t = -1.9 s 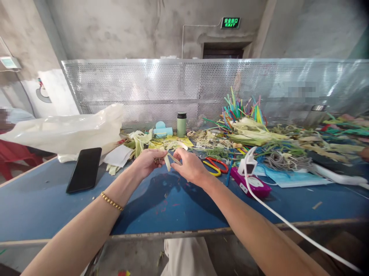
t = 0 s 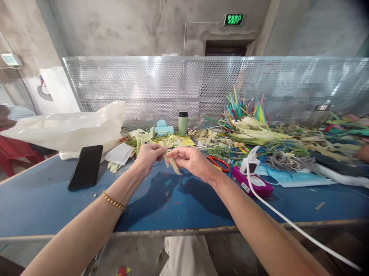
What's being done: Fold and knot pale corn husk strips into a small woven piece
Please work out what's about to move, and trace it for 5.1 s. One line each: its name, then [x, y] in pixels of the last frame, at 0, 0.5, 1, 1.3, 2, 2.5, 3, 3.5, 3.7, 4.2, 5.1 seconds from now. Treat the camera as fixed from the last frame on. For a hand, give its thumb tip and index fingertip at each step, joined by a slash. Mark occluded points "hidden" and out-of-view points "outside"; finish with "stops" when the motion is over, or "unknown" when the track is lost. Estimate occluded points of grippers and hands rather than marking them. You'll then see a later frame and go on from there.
pale woven corn husk strips: [169, 157] [173, 157] [176, 160] [176, 158] [171, 158] [168, 157] [167, 159] [172, 160] stops
left hand: [170, 149]/[164, 155] [176, 157]/[171, 162] [178, 165]/[175, 168] [179, 158]/[174, 165] [176, 162]/[170, 163] [171, 160]/[165, 161] [173, 161]/[166, 165] [178, 163]/[172, 167] stops
right hand: [172, 161]/[167, 159] [176, 150]/[175, 153] [180, 156]/[181, 160] [179, 152]/[179, 155] [175, 155]/[176, 158] [183, 153]/[179, 157] [181, 154]/[172, 155] [173, 150]/[174, 156] [175, 151]/[177, 158] [175, 155]/[178, 160] [176, 154]/[178, 159]

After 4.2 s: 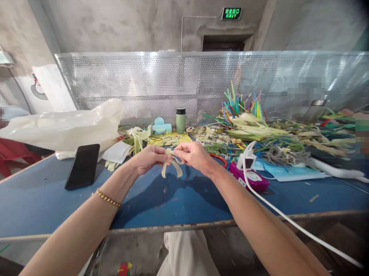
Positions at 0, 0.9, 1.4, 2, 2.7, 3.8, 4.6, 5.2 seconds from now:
pale woven corn husk strips: [171, 157] [171, 157] [171, 162] [170, 168] [173, 162] [171, 152] [172, 156] [172, 159]
left hand: [175, 158]/[170, 163] [175, 159]/[170, 162] [176, 167]/[172, 169] [173, 173]/[171, 173] [178, 170]/[174, 172] [176, 156]/[174, 159] [177, 157]/[173, 160] [178, 161]/[173, 164]
right hand: [173, 152]/[176, 157] [174, 151]/[175, 156] [176, 156]/[171, 156] [170, 161]/[172, 162] [184, 138]/[182, 140] [180, 140]/[188, 150] [173, 154]/[174, 155] [173, 160]/[178, 162]

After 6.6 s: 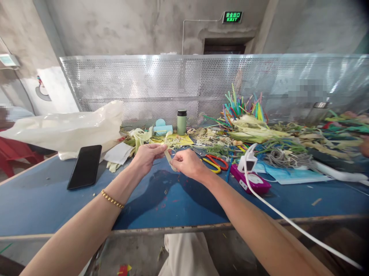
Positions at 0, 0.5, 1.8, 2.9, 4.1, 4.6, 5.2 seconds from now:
pale woven corn husk strips: [168, 155] [175, 156] [176, 157] [177, 162] [175, 159] [173, 157] [173, 155]
left hand: [171, 145]/[168, 150] [179, 154]/[176, 158] [179, 157]/[178, 164] [177, 169]/[178, 172] [181, 162]/[174, 165] [178, 153]/[175, 160] [177, 154]/[175, 157]
right hand: [173, 163]/[175, 170] [176, 145]/[179, 152] [175, 149]/[181, 155] [173, 152]/[176, 159] [174, 147]/[176, 155] [177, 153]/[175, 155] [181, 146]/[181, 151]

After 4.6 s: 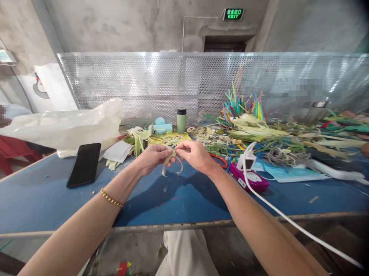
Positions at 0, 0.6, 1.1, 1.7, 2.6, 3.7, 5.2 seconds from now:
left hand: [178, 151]/[175, 158] [177, 152]/[175, 155] [177, 151]/[173, 154] [175, 149]/[170, 154] [176, 149]/[172, 155] [177, 150]/[175, 155] [183, 159]/[175, 166]
right hand: [176, 151]/[175, 153] [181, 145]/[181, 149] [173, 154]/[177, 163] [174, 156]/[177, 162] [175, 152]/[179, 154] [176, 143]/[175, 146] [182, 141]/[182, 142]

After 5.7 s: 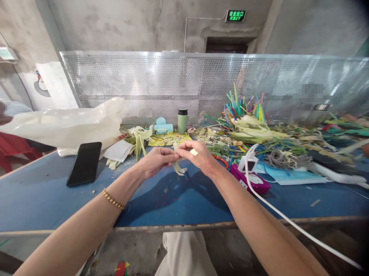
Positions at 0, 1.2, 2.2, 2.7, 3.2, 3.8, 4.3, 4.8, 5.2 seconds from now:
pale woven corn husk strips: [178, 156] [174, 149] [174, 146] [174, 149] [174, 151] stops
left hand: [182, 158]/[180, 161] [170, 148]/[170, 148] [176, 145]/[173, 147] [177, 148]/[176, 151] [176, 146]/[172, 152] [177, 145]/[170, 154] [175, 144]/[166, 153] [178, 147]/[171, 155] [179, 148]/[170, 157]
right hand: [176, 151]/[177, 154] [181, 140]/[184, 142] [170, 148]/[173, 151] [171, 150]/[174, 153] [172, 154]/[174, 157] [171, 155]/[174, 158] [171, 156]/[173, 159] [173, 151]/[173, 152] [175, 152]/[178, 157]

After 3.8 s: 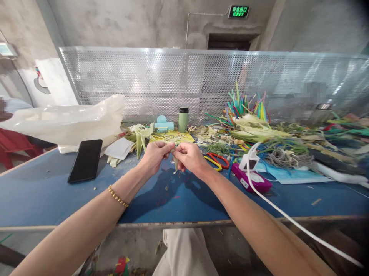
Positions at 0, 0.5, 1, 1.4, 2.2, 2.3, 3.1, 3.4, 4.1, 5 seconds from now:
pale woven corn husk strips: [175, 150] [173, 152] [175, 151] [174, 151] [176, 152] [177, 154] [178, 156] [178, 156] [180, 157] [182, 158]
left hand: [178, 143]/[171, 152] [176, 142]/[167, 151] [179, 145]/[172, 153] [180, 147]/[171, 155] [181, 146]/[174, 153] [182, 147]/[176, 154] [184, 151]/[175, 157] [183, 153]/[176, 159] [183, 157]/[176, 163] [185, 159]/[183, 160]
right hand: [172, 153]/[175, 156] [172, 154]/[174, 157] [174, 149]/[174, 151] [175, 150]/[179, 155] [177, 143]/[175, 144] [178, 143]/[177, 145] [177, 143]/[181, 150] [178, 144]/[181, 150] [175, 148]/[180, 153] [171, 150]/[178, 150]

